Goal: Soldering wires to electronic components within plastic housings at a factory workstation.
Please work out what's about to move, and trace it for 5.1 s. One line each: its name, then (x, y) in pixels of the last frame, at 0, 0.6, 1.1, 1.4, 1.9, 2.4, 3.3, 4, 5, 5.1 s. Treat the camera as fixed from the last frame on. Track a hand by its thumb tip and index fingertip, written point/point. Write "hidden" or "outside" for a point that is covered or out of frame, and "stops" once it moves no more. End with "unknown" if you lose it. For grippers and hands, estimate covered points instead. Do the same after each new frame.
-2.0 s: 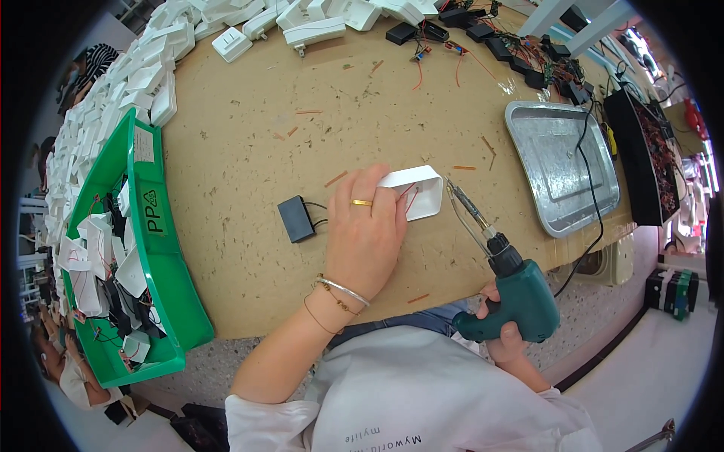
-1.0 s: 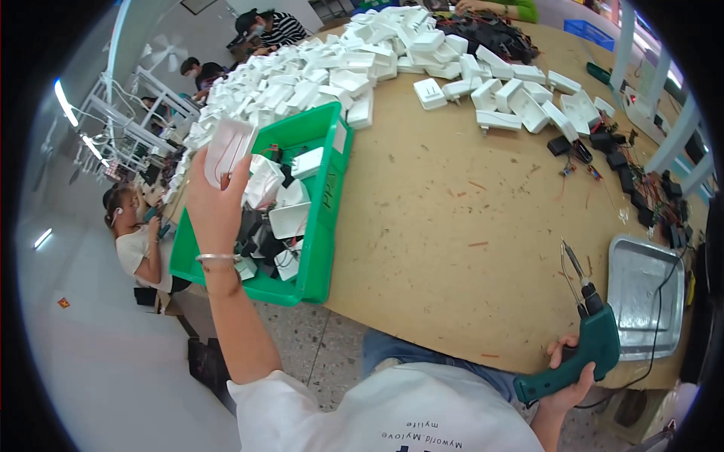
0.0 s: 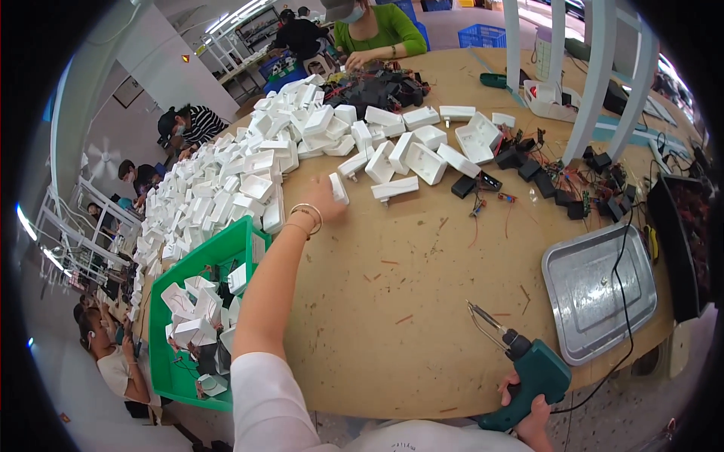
green soldering gun: (542, 371) (541, 371) (551, 370) (562, 372) (560, 373) (563, 360) (565, 358) (541, 364) (546, 395) (546, 400)
white plastic housing: (337, 189) (406, 290) (435, 327) (429, 306) (429, 306) (429, 306) (429, 306) (429, 306) (454, 329) (455, 329)
black module with circuit board and red wires: (463, 186) (463, 186) (463, 186) (461, 189) (457, 195) (329, 271) (365, 359) (377, 353) (377, 375) (377, 377)
black module with circuit board and red wires: (489, 181) (489, 181) (489, 181) (484, 187) (476, 198) (339, 286) (388, 227) stops
left hand: (349, 206)/(325, 185) (396, 271)/(398, 250) (420, 315)/(427, 300) (493, 205)/(506, 192) (433, 162)/(442, 160) (337, 246)/(343, 247) (395, 308)/(398, 304) (430, 381)/(433, 377) (450, 346)/(442, 342) (450, 346)/(442, 343)
right hand: (544, 395)/(513, 380) (541, 400)/(508, 376) (552, 397)/(515, 380) (561, 403)/(528, 377) (563, 402)/(527, 378) (567, 384)/(535, 365) (569, 380)/(538, 360) (462, 382)/(496, 348) (506, 420)/(515, 379) (510, 427)/(515, 386)

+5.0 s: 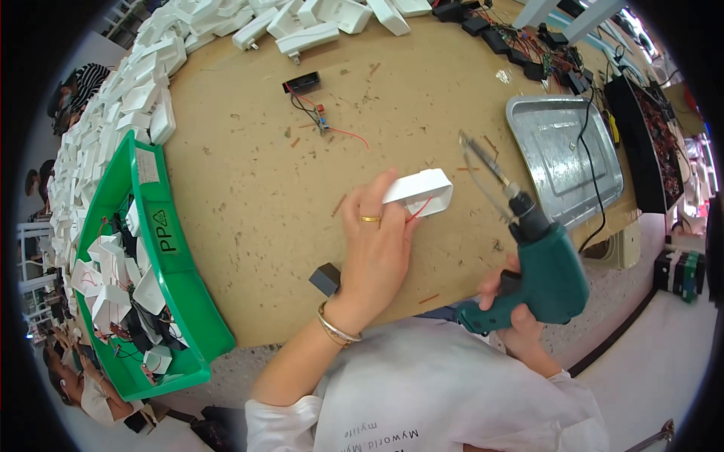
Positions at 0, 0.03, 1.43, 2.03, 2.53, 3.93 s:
green soldering gun: (552, 271) (550, 277) (513, 286) (512, 286) (513, 284) (519, 287)
right hand: (514, 307)/(505, 253) (519, 315)/(504, 263) (482, 317)/(481, 283) (480, 317)/(481, 282) (483, 311)/(481, 288) (488, 316)/(484, 286)

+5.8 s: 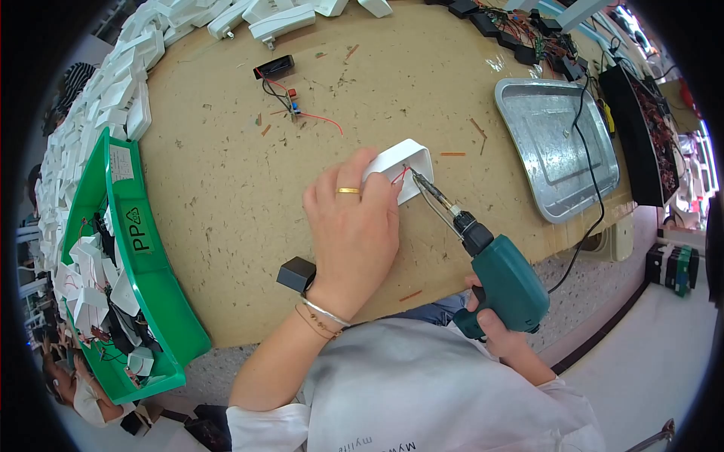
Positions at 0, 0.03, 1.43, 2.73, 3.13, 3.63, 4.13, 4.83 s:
green soldering gun: (510, 281) (510, 281) (509, 269) (508, 262) (528, 280) (533, 272) (529, 250) (522, 263)
white plastic housing: (397, 172) (397, 171) (405, 168) (406, 167) (406, 168) (377, 169) (63, 306) (72, 325)
black module with circuit board and red wires: (296, 273) (298, 273) (300, 269) (299, 269) (299, 270) (268, 269) hidden hidden
left hand: (393, 191)/(384, 190) (392, 190)/(383, 189) (395, 189)/(394, 183) (397, 190)/(393, 180) (397, 188)/(393, 177) (366, 210)/(347, 151) (76, 300)/(67, 301) (313, 14)/(285, 28)
right hand: (479, 314)/(471, 276) (479, 314)/(471, 276) (479, 303)/(471, 261) (476, 295)/(472, 265) (498, 316)/(485, 272) (508, 310)/(491, 265) (508, 286)/(493, 242) (498, 297)/(483, 257)

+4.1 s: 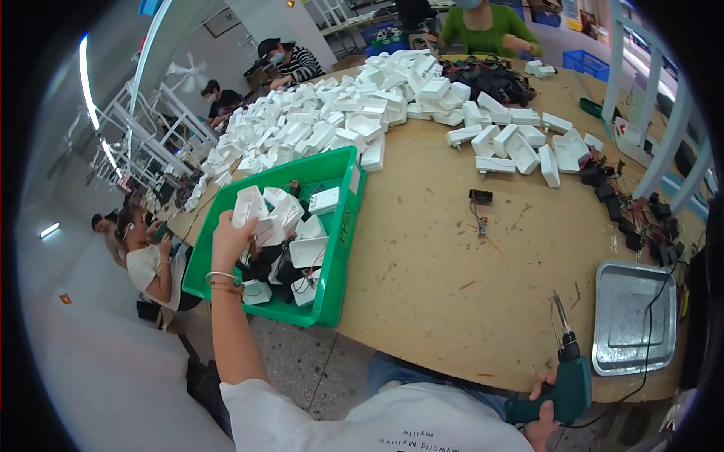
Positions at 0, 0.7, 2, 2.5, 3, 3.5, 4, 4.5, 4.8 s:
green soldering gun: (572, 386) (563, 393) (596, 371) (604, 348) (514, 252) (506, 282) (600, 327) (573, 372) (550, 369)
white plastic housing: (249, 208) (244, 223) stops
white plastic housing: (496, 165) (493, 158) (495, 288) (487, 288) (487, 288) (487, 288) (487, 288) (500, 284) (499, 286)
black module with circuit board and red wires: (481, 195) (481, 195) (481, 195) (477, 201) (449, 266) (403, 354) (425, 337) (432, 317) (432, 316)
left hand: (257, 216)/(241, 207) (513, 166)/(493, 165) (486, 277)/(485, 260) (456, 201)/(453, 198) (426, 280)/(428, 265) (443, 317)/(445, 295) (467, 290)/(466, 289) (490, 303)/(488, 298) (484, 300)/(486, 296)
right hand: (545, 404)/(552, 374) (536, 405)/(541, 381) (576, 390)/(573, 353) (566, 379)/(575, 326) (462, 284)/(480, 258) (449, 307)/(465, 290) (537, 339)/(567, 311) (541, 390)/(549, 361) (522, 387)/(530, 362)

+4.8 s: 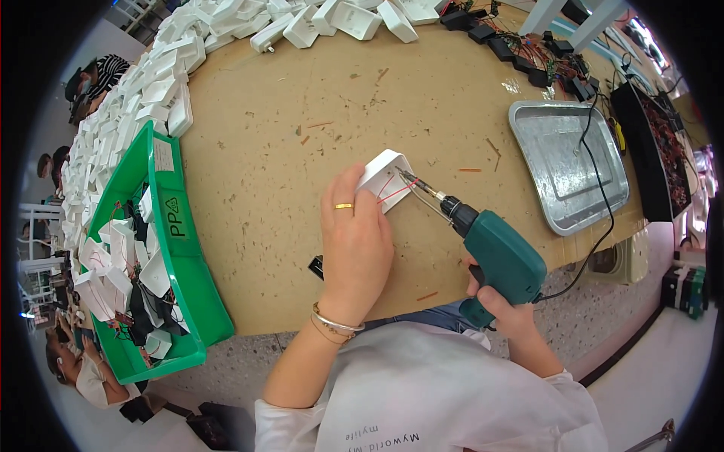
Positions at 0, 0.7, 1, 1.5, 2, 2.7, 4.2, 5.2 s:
right hand: (482, 293)/(473, 254) (475, 291)/(469, 253) (472, 286)/(470, 256) (478, 281)/(471, 257) (480, 283)/(474, 249) (476, 279)/(470, 259) (484, 284)/(470, 248) (491, 282)/(473, 249)

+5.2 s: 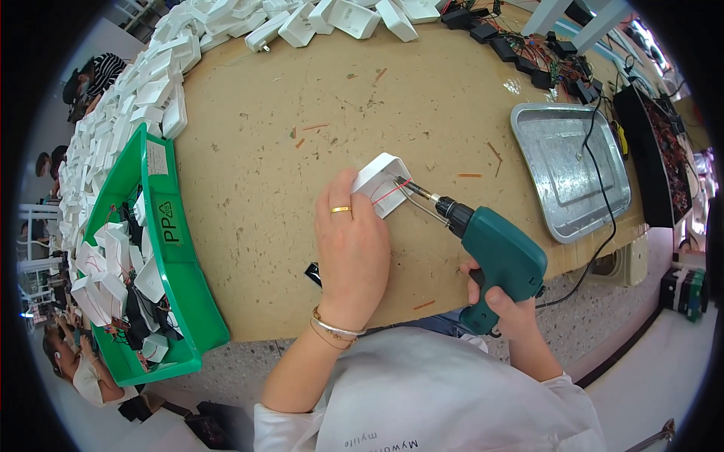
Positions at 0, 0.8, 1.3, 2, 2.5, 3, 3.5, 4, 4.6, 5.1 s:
green soldering gun: (505, 252) (503, 247) (497, 246) (506, 245) (532, 249) (533, 248) (534, 282) (536, 286) (531, 294) (529, 297)
white plastic housing: (381, 184) (379, 184) (380, 185) (379, 184) (380, 185) (380, 186) (404, 204) (411, 203) stops
left hand: (369, 209)/(363, 210) (366, 209)/(361, 207) (366, 209)/(361, 207) (366, 212)/(360, 208) (366, 208)/(360, 208) (369, 210)/(360, 212) (386, 224)/(379, 229) (402, 226)/(394, 220) (405, 235)/(400, 226) (405, 238)/(399, 231)
right hand: (489, 292)/(471, 257) (491, 290)/(472, 252) (480, 287)/(469, 257) (496, 288)/(478, 243) (528, 292)/(496, 248) (530, 291)/(495, 250) (519, 327)/(505, 268) (513, 325)/(502, 277) (503, 330)/(500, 280) (501, 334)/(502, 284)

